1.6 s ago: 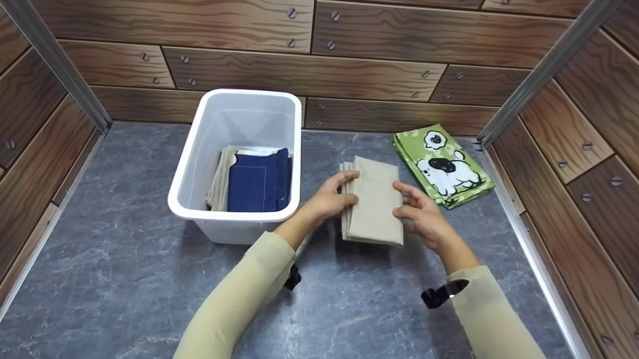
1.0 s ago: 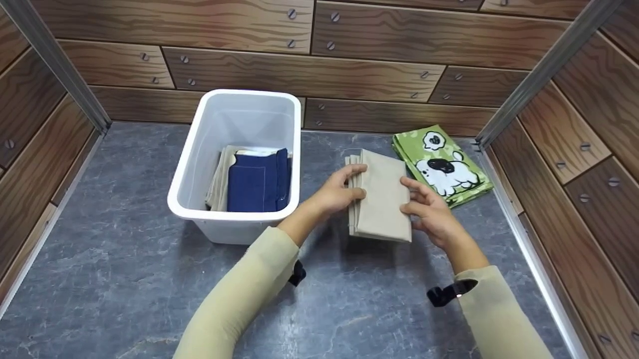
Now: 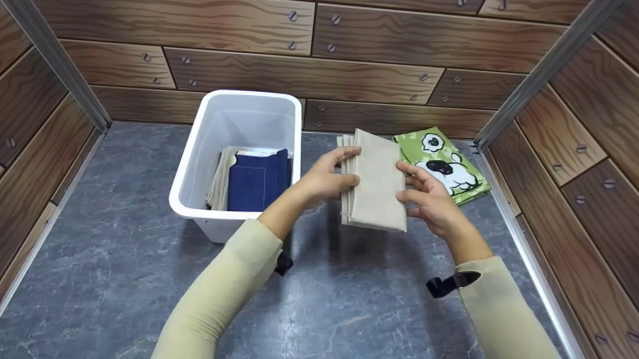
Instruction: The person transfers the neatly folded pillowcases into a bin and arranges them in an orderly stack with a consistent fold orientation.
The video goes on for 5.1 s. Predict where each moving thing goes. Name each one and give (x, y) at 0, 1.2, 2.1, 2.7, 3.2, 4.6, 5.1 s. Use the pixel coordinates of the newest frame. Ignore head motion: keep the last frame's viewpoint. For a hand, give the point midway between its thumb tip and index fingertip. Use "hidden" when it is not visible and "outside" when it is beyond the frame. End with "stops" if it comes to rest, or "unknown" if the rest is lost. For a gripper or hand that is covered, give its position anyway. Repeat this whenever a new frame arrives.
folded beige pillowcase: (373, 182) (343, 167) (316, 162) (297, 161) (285, 162) (263, 155) (254, 155)
left hand: (367, 171) (336, 158) (308, 153) (288, 152) (276, 154) (258, 149) (247, 150)
right hand: (404, 184) (377, 170) (351, 164) (334, 163) (322, 163) (301, 158) (292, 156)

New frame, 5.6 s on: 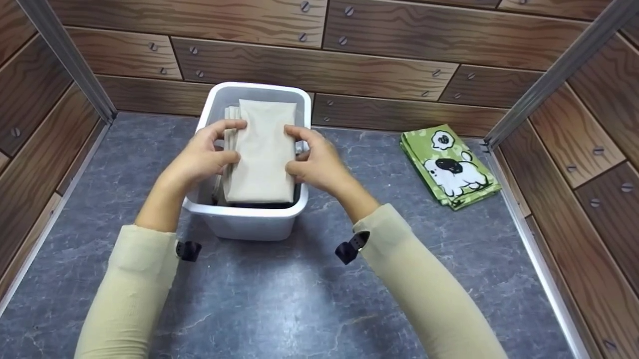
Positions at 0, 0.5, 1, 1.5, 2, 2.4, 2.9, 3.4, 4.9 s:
folded beige pillowcase: (260, 152) (255, 153) (252, 157) (254, 158) (254, 159) (255, 160) (255, 160) (250, 178) (250, 178)
left hand: (255, 147) (250, 148) (248, 151) (251, 152) (251, 152) (252, 154) (252, 153) (253, 152) (400, 207)
right hand: (298, 155) (292, 156) (288, 158) (288, 158) (288, 158) (288, 158) (288, 157) (291, 153) (404, 172)

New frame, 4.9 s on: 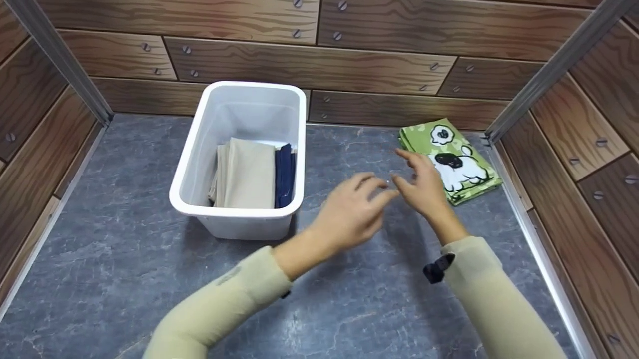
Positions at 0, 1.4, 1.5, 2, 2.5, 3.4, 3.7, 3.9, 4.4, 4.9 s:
green dog-print pillowcase: (449, 161) (450, 159) (448, 160) (425, 168) (419, 173) (398, 183) (391, 185) (384, 187) (382, 189) (379, 190)
right hand: (402, 168) (451, 196) (446, 197) (428, 207) (422, 214) (403, 223) (404, 225) (415, 218) (410, 220) (399, 213)

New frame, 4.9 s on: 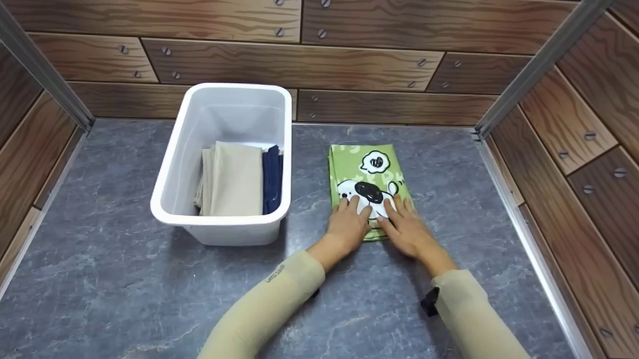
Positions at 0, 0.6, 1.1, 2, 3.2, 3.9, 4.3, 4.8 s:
left hand: (377, 221) (382, 221) (378, 226) (349, 197) (339, 195) (343, 194) (343, 191) (349, 190)
right hand: (390, 212) (387, 198) (382, 192) (423, 193) (432, 200) (434, 198) (430, 199) (426, 196)

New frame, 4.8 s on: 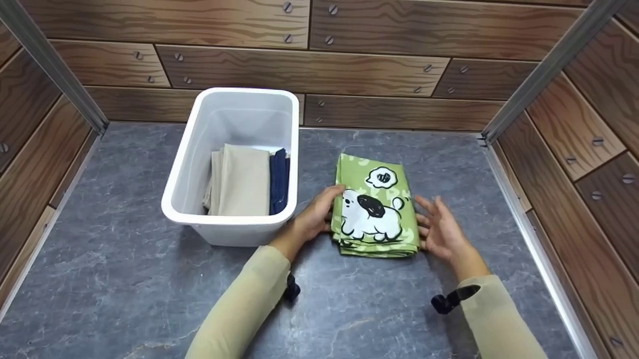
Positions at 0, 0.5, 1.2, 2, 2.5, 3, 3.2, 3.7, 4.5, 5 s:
green dog-print pillowcase: (374, 205) (374, 205) (374, 206) (374, 208) (374, 207) (374, 210) (374, 210) (375, 211) (391, 205) (397, 197)
left hand: (354, 194) (356, 195) (352, 191) (356, 201) (354, 206) (357, 203) (358, 199) (356, 202) (369, 195) (375, 187)
right hand: (431, 201) (426, 197) (420, 199) (413, 214) (411, 216) (411, 219) (411, 215) (411, 213) (429, 208) (436, 200)

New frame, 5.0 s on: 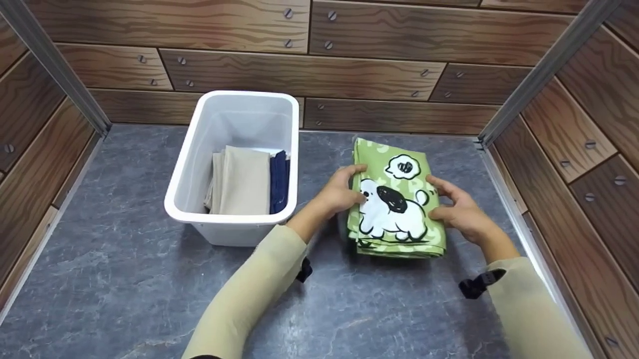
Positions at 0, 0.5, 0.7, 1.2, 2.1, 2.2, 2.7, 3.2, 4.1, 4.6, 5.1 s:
green dog-print pillowcase: (394, 198) (390, 188) (385, 184) (369, 172) (330, 159) (325, 159) (304, 158) (295, 159) (268, 145) (257, 146) (247, 147)
left hand: (373, 188) (368, 176) (361, 172) (344, 160) (305, 149) (300, 148) (285, 144) (296, 143) (242, 136) (230, 138) (223, 138)
right hand: (434, 201) (431, 192) (426, 188) (413, 176) (375, 153) (370, 152) (343, 148) (318, 145) (318, 141) (308, 143) (299, 144)

